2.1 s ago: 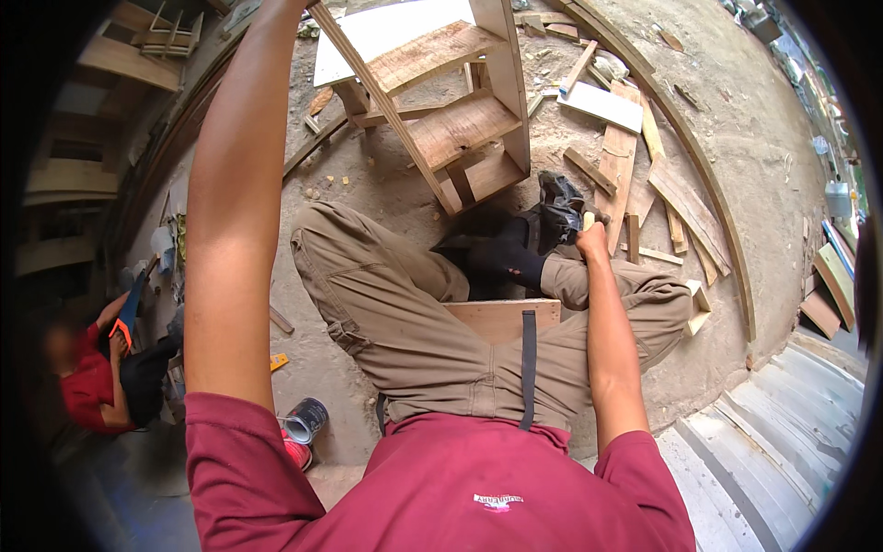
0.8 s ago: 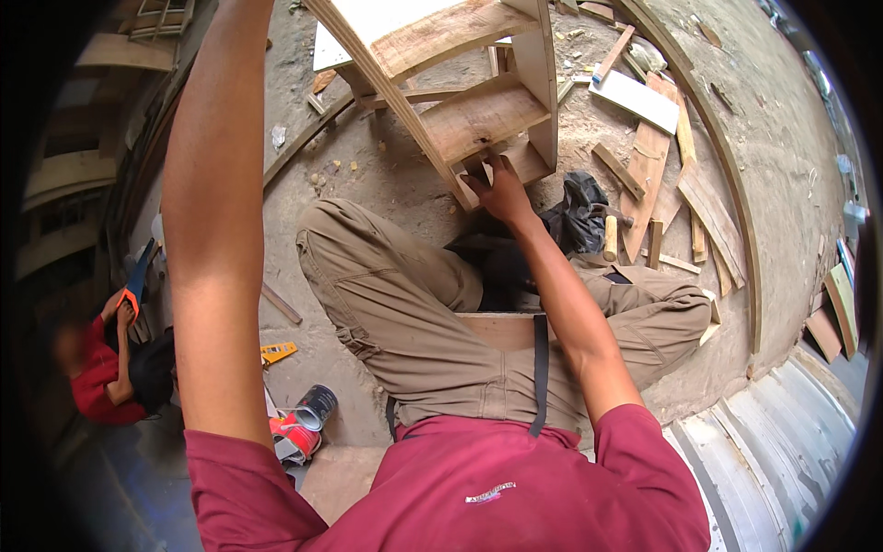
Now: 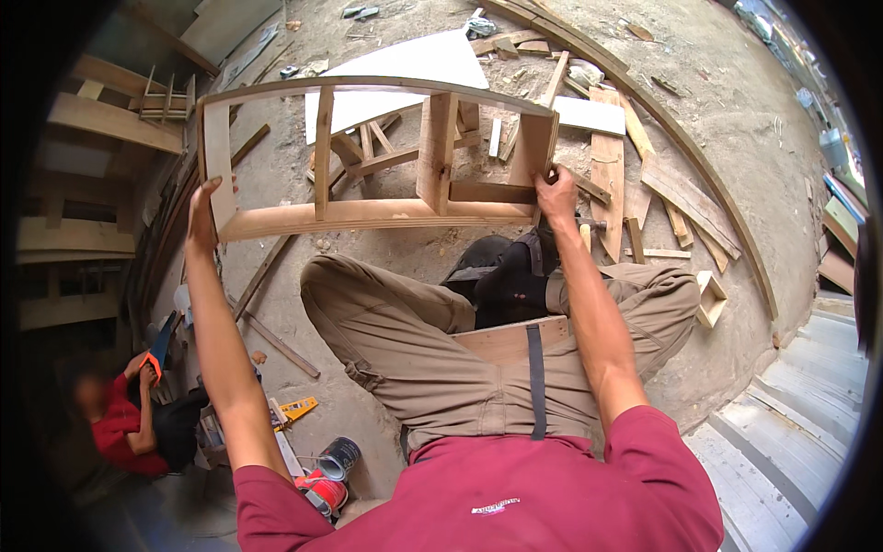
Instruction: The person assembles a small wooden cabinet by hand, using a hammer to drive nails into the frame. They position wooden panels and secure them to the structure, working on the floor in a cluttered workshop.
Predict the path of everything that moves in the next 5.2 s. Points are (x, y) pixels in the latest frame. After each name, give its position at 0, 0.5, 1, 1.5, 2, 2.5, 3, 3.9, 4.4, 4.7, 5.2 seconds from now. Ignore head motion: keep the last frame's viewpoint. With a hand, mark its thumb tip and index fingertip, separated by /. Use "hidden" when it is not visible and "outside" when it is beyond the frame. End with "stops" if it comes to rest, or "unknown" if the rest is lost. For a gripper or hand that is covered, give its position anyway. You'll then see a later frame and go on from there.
wooden cabinet frame: (379, 155) (410, 73) (420, 133) (399, 139) (407, 126) (408, 122) (414, 121) (411, 123) (414, 120) (416, 119) (422, 117)
claw hammer with wooden handle: (585, 237) (585, 237) (585, 237) (585, 237) (585, 237) (581, 239) (582, 240) (670, 54) hidden hidden hidden
left hand: (218, 177)/(233, 175) (292, 192)/(325, 176) (374, 186)/(384, 186) (484, 144)/(479, 115) (483, 158)/(479, 141) (472, 160)/(468, 143) (470, 165)/(467, 151) (482, 164)/(478, 146) (484, 165)/(481, 148) stops
right hand: (534, 167)/(544, 169) outside (439, 30)/(400, 10) (474, 43)/(467, 7) (600, 222)/(611, 220) (589, 225)/(597, 229) (582, 225)/(592, 233) (666, 125)/(634, 105) (655, 1)/(613, 24) outside (655, 33)/(663, 93)

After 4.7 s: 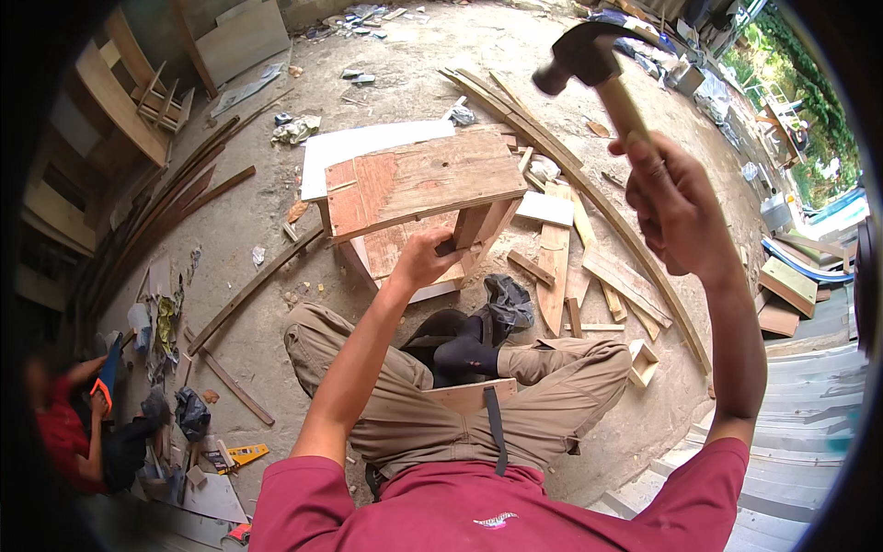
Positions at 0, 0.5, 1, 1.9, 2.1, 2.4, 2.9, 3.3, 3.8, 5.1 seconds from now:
wooden cabinet frame: (421, 206) (425, 205) (430, 209) (420, 211) (420, 211) (418, 207) (413, 207) (419, 207) (448, 221) (387, 228)
claw hammer with wooden handle: (621, 108) (606, 161) (517, 183) (545, 317) (542, 318) (538, 312) (532, 316) (532, 317) (530, 317) (527, 323)
left hand: (464, 254)/(464, 237) (464, 254)/(463, 239) (468, 256)/(467, 239) (407, 200)/(437, 202) (408, 188)/(445, 196) (414, 167)/(462, 186) (428, 182)/(459, 200) (433, 187)/(465, 206) (483, 200)/(480, 181) (306, 143)/(328, 129)
right hand: (638, 140)/(613, 161) (613, 191)/(610, 219) (567, 207)/(573, 223) (518, 312)/(513, 323) (519, 315)/(515, 329) (518, 307)/(509, 324) stops

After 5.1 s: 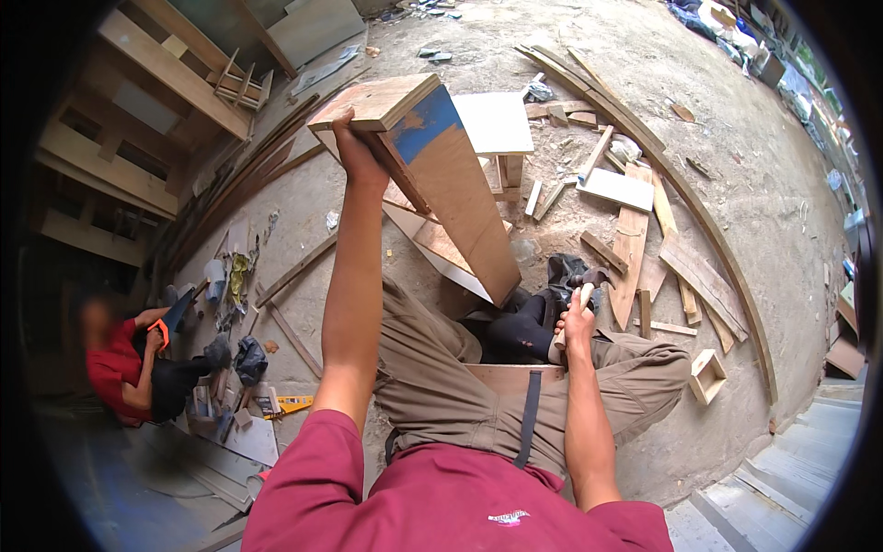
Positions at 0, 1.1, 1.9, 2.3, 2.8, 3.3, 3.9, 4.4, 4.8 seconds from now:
wooden cabinet frame: (425, 186) (461, 163) (463, 165) (466, 164) (465, 167) (466, 169) (466, 168) (464, 169) (455, 168)
left hand: (346, 109)/(371, 96) (518, 132)/(515, 124) (517, 207)/(518, 182) (510, 213)/(512, 195) (508, 214)/(508, 197) (514, 218)/(513, 194) (517, 218)/(514, 190) (501, 214)/(508, 180) (488, 213)/(499, 185)

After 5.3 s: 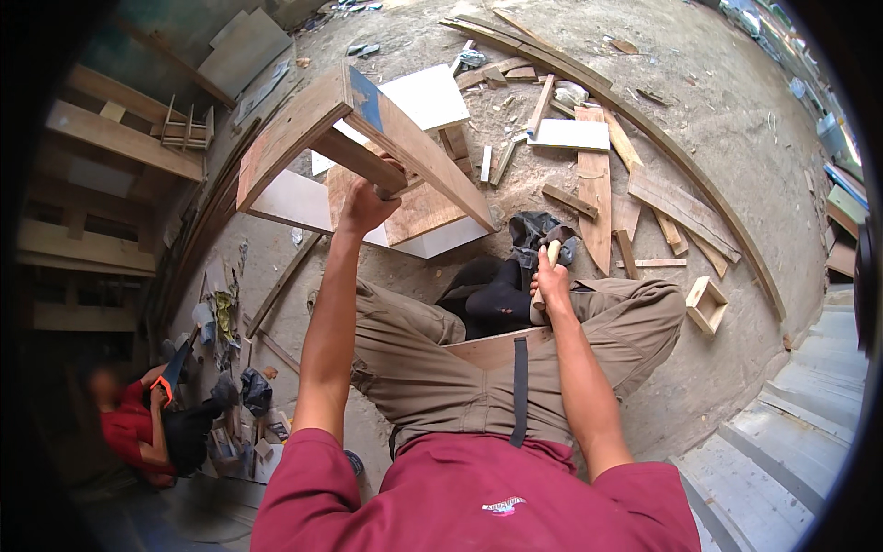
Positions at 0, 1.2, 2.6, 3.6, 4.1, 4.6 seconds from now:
wooden cabinet frame: (366, 168) (337, 180) (441, 165) (472, 202) (485, 195) (484, 192)
claw hammer with wooden handle: (552, 257) (537, 269) stops
left hand: (396, 197)/(399, 173) (378, 199)/(375, 173) (393, 179)/(386, 129) (422, 240)/(417, 203) (453, 210)/(449, 197) (423, 200)/(440, 198)
right hand: (541, 246)/(539, 269) (433, 203)/(454, 153) (462, 119)/(429, 116) (512, 216)/(504, 194) (560, 239)/(563, 238) (541, 246)/(549, 236)

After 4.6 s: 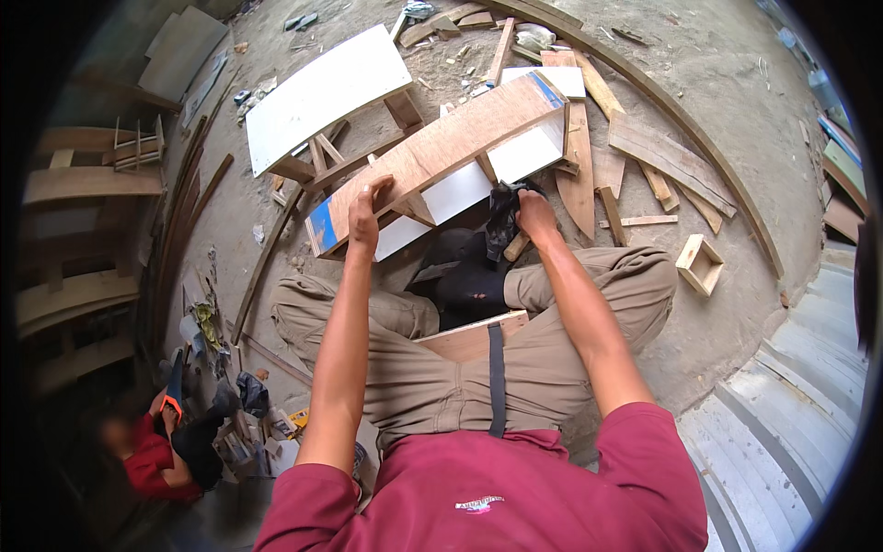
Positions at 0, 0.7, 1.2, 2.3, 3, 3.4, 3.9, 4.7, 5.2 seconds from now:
wooden cabinet frame: (439, 166) (429, 167) (413, 168) (418, 162) (425, 171) (410, 191) (414, 193) (415, 183) (412, 186)
left hand: (370, 188)/(390, 180) (371, 186)/(390, 176) (364, 187)/(372, 163) (355, 201)/(352, 164) (377, 213)/(357, 181) (390, 223)/(361, 197) (396, 229)/(365, 200) (393, 222)/(365, 195) (377, 199)/(379, 191)
right hand: (513, 211)/(522, 199) (517, 210)/(517, 213) (522, 208)/(524, 212) (462, 132)/(465, 122) (480, 164)/(484, 156) (432, 187)/(440, 183) (378, 193)/(384, 188) stops

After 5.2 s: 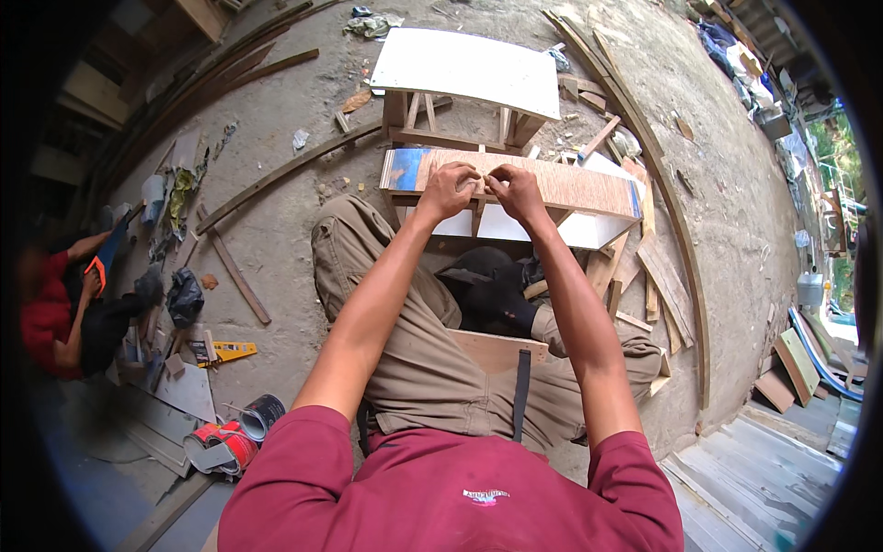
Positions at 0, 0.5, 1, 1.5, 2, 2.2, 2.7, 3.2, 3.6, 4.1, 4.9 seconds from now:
claw hammer with wooden handle: (535, 288) (535, 288) (535, 288) (538, 290) (630, 282) (619, 236) (513, 206) (509, 215) (507, 225) (504, 236) (507, 276)
small metal nail: (484, 178) (480, 179) (486, 183) (482, 198) (480, 200) (478, 199) (482, 200) (483, 200) (481, 206) (482, 206) hidden
left hand: (473, 185)/(477, 180) (482, 185)/(482, 181) (485, 186)/(484, 185) (481, 197)/(480, 193) (477, 201)/(476, 198) (479, 200)/(477, 197) (481, 202)/(480, 197) (481, 205)/(480, 200) (481, 220)/(481, 211) (479, 214)/(481, 201) (470, 199)/(471, 169)
right hand: (486, 178)/(490, 179) (484, 179)/(485, 175) (510, 177)/(515, 168) (535, 275)/(538, 288) (611, 277)/(609, 275) (593, 249)/(588, 248) (506, 228)/(516, 234) (506, 234)/(517, 240) (505, 246)/(514, 248) (497, 259)/(506, 259) (496, 289)/(500, 295)

